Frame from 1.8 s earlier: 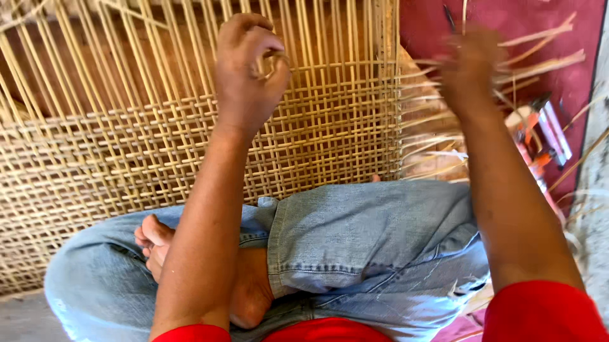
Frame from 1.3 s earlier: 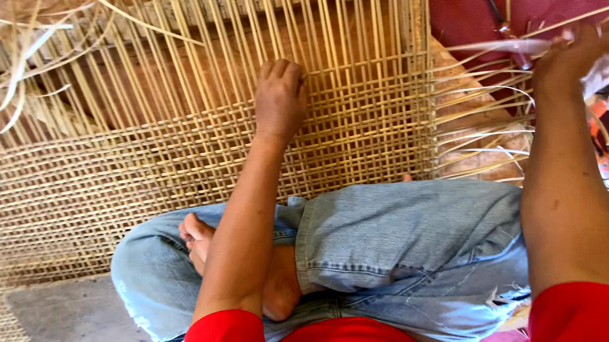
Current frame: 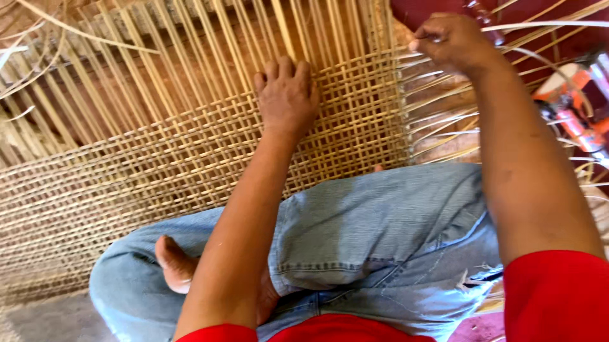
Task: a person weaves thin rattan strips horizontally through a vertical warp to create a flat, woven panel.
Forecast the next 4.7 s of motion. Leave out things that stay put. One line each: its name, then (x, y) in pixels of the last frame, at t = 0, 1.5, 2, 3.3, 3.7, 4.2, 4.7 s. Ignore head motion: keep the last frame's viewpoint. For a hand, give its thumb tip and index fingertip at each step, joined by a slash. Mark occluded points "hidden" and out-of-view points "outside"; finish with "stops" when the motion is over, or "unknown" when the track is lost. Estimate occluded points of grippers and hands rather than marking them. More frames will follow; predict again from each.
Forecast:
long thin rattan strip: (415, 52) (405, 58) (402, 54) (364, 66) (349, 70) (312, 78) (221, 105)
left hand: (317, 83)/(304, 69) (360, 62)/(364, 50) (356, 69)/(356, 53) (257, 97)/(251, 83) (238, 95)/(238, 92) (181, 117)/(187, 104) (96, 142)/(102, 129)
right hand: (410, 41)/(417, 42) (412, 45)/(411, 50) (409, 50)/(406, 50) (284, 94)/(286, 87) (278, 92)/(280, 86) (212, 109)/(212, 97) (136, 129)/(139, 117)

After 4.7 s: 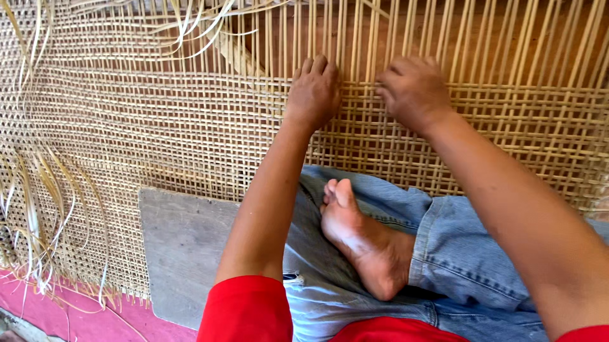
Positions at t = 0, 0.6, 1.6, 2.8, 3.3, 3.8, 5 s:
long thin rattan strip: (542, 88) (593, 100) (593, 100) (593, 100) (593, 100) (593, 100) hidden
left hand: (333, 86)/(337, 79) (363, 99)/(354, 80) (371, 115)/(367, 107) (334, 109)/(332, 103) (300, 113)/(302, 105) (308, 119)/(311, 112) (306, 91)/(312, 89)
right hand: (377, 88)/(384, 81) (412, 86)/(412, 88) (394, 122)/(394, 111) (362, 116)/(364, 110) (332, 120)/(330, 110) (339, 122)/(339, 121) (354, 109)/(347, 104)

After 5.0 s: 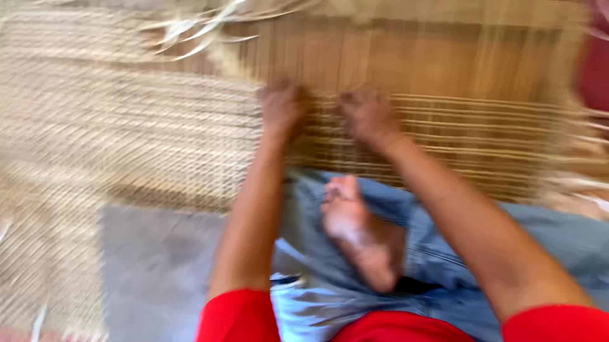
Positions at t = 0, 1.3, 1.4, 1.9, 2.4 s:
left hand: (298, 100)/(302, 99) (510, 114)/(509, 105) (508, 110)/(503, 102) (508, 110)/(498, 97) (505, 118)/(502, 107)
right hand: (347, 114)/(340, 110) (523, 108)/(523, 107) (522, 109)/(523, 107) (518, 108)/(523, 113) unknown

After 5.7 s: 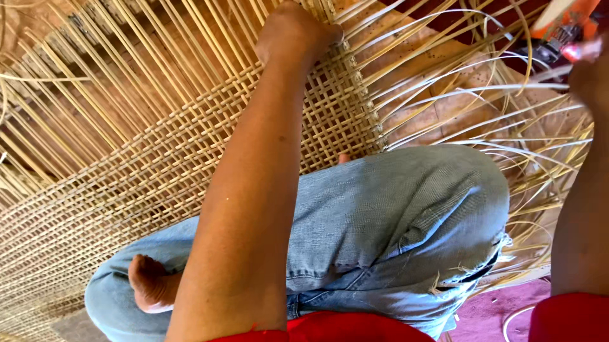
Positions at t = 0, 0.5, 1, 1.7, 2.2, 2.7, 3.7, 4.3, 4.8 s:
orange pneumatic staple gun: (569, 30) (537, 36) (470, 48) (415, 47) (420, 48) (425, 47) (569, 5) (593, 10) (593, 10)
left hand: (342, 31)/(292, 23) (341, 32)/(295, 25) (342, 34)/(301, 27) (340, 34)/(308, 35) (340, 32)/(305, 32) (338, 34)/(305, 34) (278, 89)/(264, 58) (283, 166)/(269, 135) (296, 188)/(281, 160)

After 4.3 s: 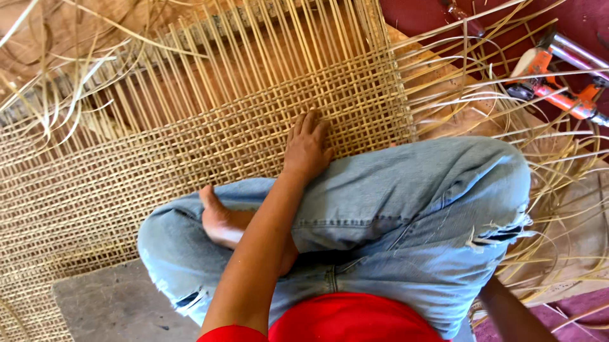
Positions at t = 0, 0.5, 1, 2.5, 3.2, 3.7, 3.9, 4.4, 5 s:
long thin rattan strip: (392, 48) (392, 48) (392, 48) (397, 43) (396, 47) (401, 42) (418, 37) (427, 21) (442, 21)
left hand: (332, 149)/(326, 123) (343, 162)/(336, 136) (337, 145)/(329, 127) (368, 58)/(366, 48) (368, 57)/(368, 54) (367, 58)/(366, 53) (367, 58)/(366, 52) (419, 41)/(418, 2) outside
right hand: (471, 202)/(475, 197) (460, 336)/(464, 331) unknown

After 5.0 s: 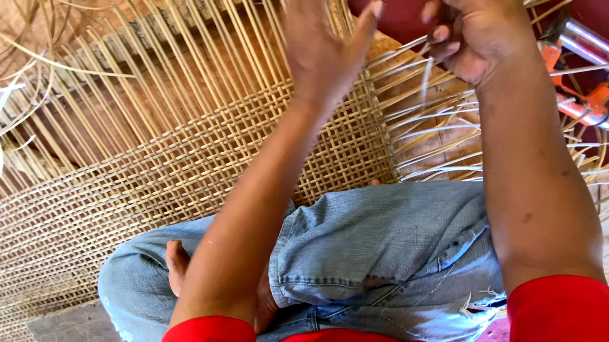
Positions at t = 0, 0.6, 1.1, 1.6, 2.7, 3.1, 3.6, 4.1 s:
long thin rattan strip: (419, 43) (399, 48) (379, 56) (371, 65) (356, 66) (354, 60) stops
left hand: (391, 13)/outside (376, 65)/(376, 78) (360, 71)/(356, 87) (362, 83)/(366, 81) (345, 82)/(347, 87) (341, 68)/(330, 77) (330, 71)/(318, 64) (337, 70)/(329, 70)
right hand: outside/(437, 1) (418, 18)/(426, 30) (391, 52)/(395, 56) (375, 69)/(382, 81) (363, 74)/(371, 83) (361, 56)/(374, 56) (361, 57)/(369, 58) (360, 58)/(372, 63)

